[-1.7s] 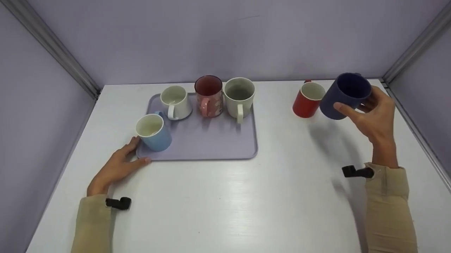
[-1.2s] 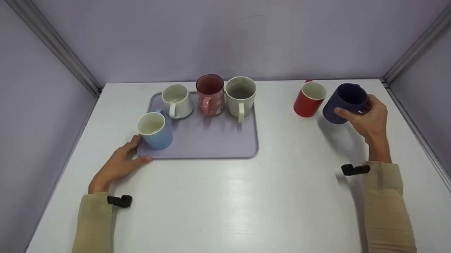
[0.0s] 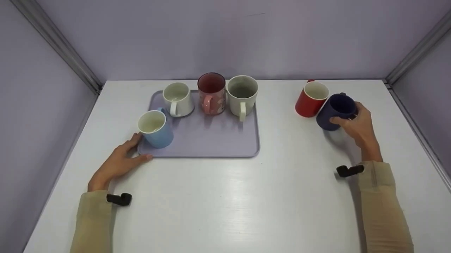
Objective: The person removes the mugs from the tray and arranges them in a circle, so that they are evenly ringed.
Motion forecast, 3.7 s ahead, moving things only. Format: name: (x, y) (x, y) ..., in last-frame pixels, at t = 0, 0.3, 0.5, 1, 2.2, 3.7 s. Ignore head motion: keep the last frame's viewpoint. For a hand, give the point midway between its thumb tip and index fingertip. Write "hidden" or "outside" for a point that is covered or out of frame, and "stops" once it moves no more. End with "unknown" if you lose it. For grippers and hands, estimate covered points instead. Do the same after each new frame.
light blue mug: (156, 129) (156, 129) (156, 129) (156, 129) (156, 129) (165, 108)
right hand: (336, 110) (336, 110) (336, 109) (340, 92) (163, 128) (164, 110)

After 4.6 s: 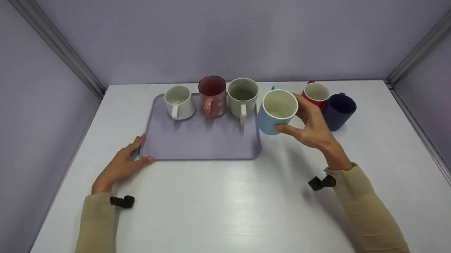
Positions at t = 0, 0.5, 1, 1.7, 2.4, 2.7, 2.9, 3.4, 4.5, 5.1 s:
light blue mug: (277, 111) (291, 125) (297, 126) (298, 126) (296, 116) (297, 113) (296, 112) (297, 111) (294, 114) (294, 114)
right hand: (276, 112) (291, 125) (299, 126) (303, 130) (303, 122) (302, 119) (302, 118) (303, 116) (251, 112) (238, 112)

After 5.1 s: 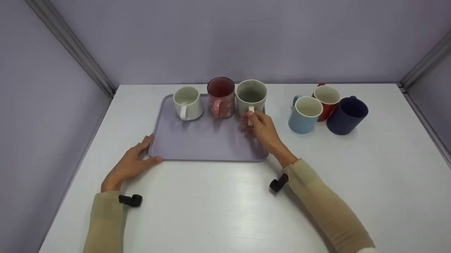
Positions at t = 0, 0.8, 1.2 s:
large off-white mug: (251, 98) (264, 93) (295, 99)
right hand: (246, 114) (274, 112) (315, 119)

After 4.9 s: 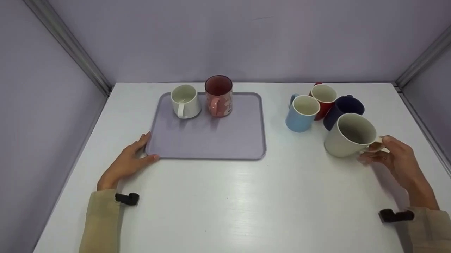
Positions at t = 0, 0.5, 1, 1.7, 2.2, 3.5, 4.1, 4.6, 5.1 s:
pink patterned mug: (218, 96) (218, 96) (218, 96) (218, 96) (219, 95) (239, 100) (276, 119) (296, 131) (308, 135)
right hand: (374, 142) (369, 115) (265, 105) (216, 109) (211, 110) (253, 115) (294, 140) (311, 153) (314, 155)

